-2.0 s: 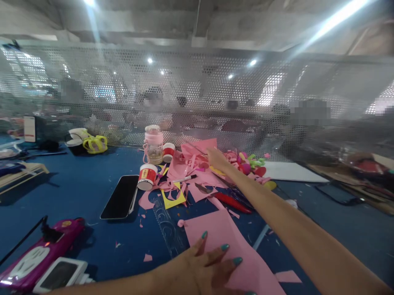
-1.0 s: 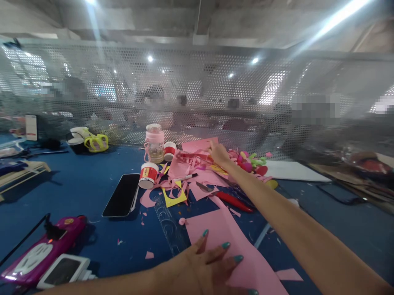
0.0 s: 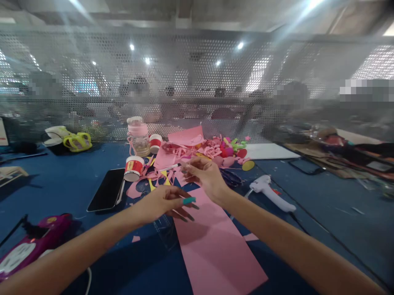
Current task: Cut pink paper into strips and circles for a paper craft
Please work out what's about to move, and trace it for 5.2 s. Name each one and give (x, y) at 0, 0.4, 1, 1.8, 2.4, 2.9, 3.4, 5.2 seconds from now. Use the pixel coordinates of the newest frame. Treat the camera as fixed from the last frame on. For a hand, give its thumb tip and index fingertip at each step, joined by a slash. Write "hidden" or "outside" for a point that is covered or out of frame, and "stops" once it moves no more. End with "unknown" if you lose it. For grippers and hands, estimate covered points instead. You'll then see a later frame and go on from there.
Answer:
blue-handled scissors: (229, 177) (229, 177) (223, 170) (220, 175) (214, 187) (213, 189) (210, 190) hidden
thin pink paper strip: (181, 166) (172, 181) (170, 178) (170, 175) (175, 184) (174, 184) (173, 181) (170, 176)
left hand: (190, 198)/(192, 199) (177, 189)/(178, 189) (174, 190)/(179, 186) (162, 179)/(170, 174) (163, 189)/(174, 183) (165, 188)/(174, 184) (165, 185)/(170, 184) (164, 178)/(167, 182)
right hand: (184, 165)/(187, 165) (221, 169)/(224, 168) (227, 178)/(230, 177) (225, 164)/(212, 184) (201, 191)/(206, 199) (195, 192)/(209, 202) (196, 190)/(205, 204) unknown

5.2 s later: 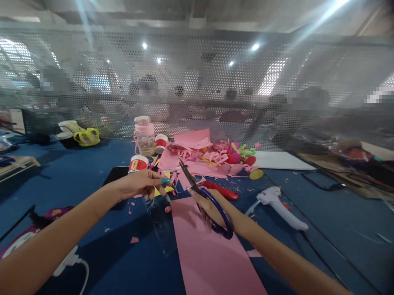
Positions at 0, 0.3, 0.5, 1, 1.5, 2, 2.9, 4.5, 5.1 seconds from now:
blue-handled scissors: hidden hidden (205, 196) (206, 195) (206, 195) (206, 194) (204, 195) (211, 179) (215, 167)
thin pink paper strip: (173, 179) (174, 178) (173, 179) (174, 179) (175, 179) (176, 180) (175, 180) (181, 168) (187, 177)
left hand: (167, 182)/(170, 186) (166, 182)/(170, 183) (165, 183)/(171, 182) (165, 184)/(171, 178) (165, 186)/(173, 180) (164, 186)/(174, 179) (166, 186)/(173, 181) (182, 166)/(181, 168) (184, 176)/(181, 177)

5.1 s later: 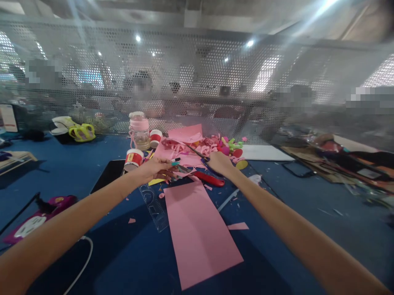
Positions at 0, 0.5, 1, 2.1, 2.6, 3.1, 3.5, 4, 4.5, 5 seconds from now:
large pink paper sheet: (199, 229) (199, 229) (199, 229) (199, 229) (199, 229) (199, 229) (199, 229) (206, 234) (199, 232) (203, 236)
thin pink paper strip: (179, 166) (182, 168) (187, 179) (201, 171) (203, 164) (215, 158) (220, 161) (202, 179) (211, 186) hidden
pink paper offcut: hidden hidden hidden (184, 168) (194, 172) (191, 159) (190, 151) (181, 149) stops
left hand: (176, 165)/(174, 166) (172, 169)/(173, 167) (176, 181)/(172, 173) (190, 210)/(182, 185) (187, 180)/(195, 172) (187, 160)/(192, 163) (190, 156)/(191, 150) (193, 216)/(185, 176) (182, 202)/(176, 179) (179, 210)/(176, 182)
right hand: (204, 161)/(209, 162) (197, 148)/(198, 153) (186, 179)/(189, 190) (200, 166)/(204, 176) (201, 161)/(205, 172) (213, 155)/(208, 162) (219, 161)/(217, 170) (204, 179)/(210, 188) (212, 187)/(221, 198) (204, 185)/(211, 193)

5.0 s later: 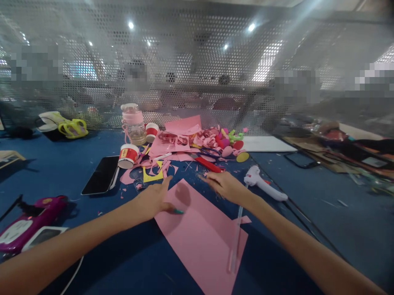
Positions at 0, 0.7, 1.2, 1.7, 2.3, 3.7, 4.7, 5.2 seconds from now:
large pink paper sheet: (202, 234) (200, 223) stops
white hot glue gun: (257, 178) (255, 179) (253, 180) (224, 161) (208, 174) (213, 182) (212, 182) (214, 177)
left hand: (177, 207)/(173, 177) (188, 215)/(186, 188) (187, 213)/(190, 193) (191, 237)/(194, 197) (190, 234)/(195, 196) (172, 186)/(175, 172) (164, 177)/(169, 166) (172, 186)/(173, 168)
right hand: (203, 180)/(210, 188) (238, 177)/(246, 166) (254, 187)/(263, 167) (216, 163)/(221, 162) (199, 181)/(202, 188) (204, 191)/(203, 192) (203, 190)/(202, 191) (204, 184)/(202, 189)

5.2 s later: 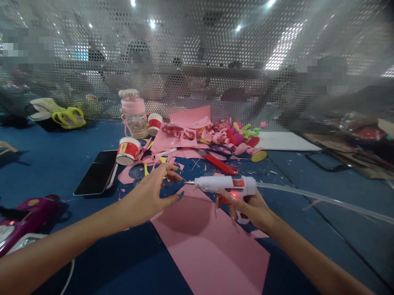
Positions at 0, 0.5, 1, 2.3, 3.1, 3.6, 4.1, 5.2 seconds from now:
white hot glue gun: (234, 187) (233, 181) (233, 181) (231, 176) stops
left hand: (178, 192)/(180, 171) (178, 186)/(177, 170) (177, 183)/(178, 172) (148, 163)/(157, 151) (152, 157)/(159, 151) (159, 160)/(163, 163) (159, 159)/(156, 172) (157, 155)/(146, 172)
right hand: (220, 194)/(215, 197) (229, 182)/(220, 198) (232, 183)/(215, 192) (221, 176)/(217, 187) (220, 176)/(218, 188) (221, 176)/(217, 190) stops

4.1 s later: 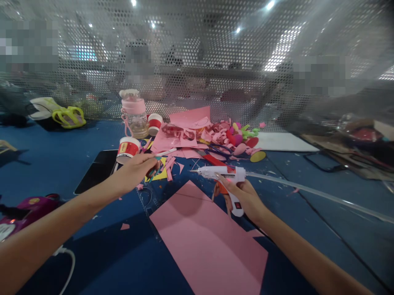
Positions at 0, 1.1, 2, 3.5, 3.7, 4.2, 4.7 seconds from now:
white hot glue gun: (227, 175) (227, 175) (226, 175) (222, 180) stops
left hand: (159, 158)/(156, 171) (158, 155)/(147, 171) (158, 160)/(156, 161) (198, 258)/(206, 212) stops
right hand: (219, 175)/(214, 193) (218, 175)/(215, 191) (218, 176)/(214, 192) (213, 180)/(215, 197) stops

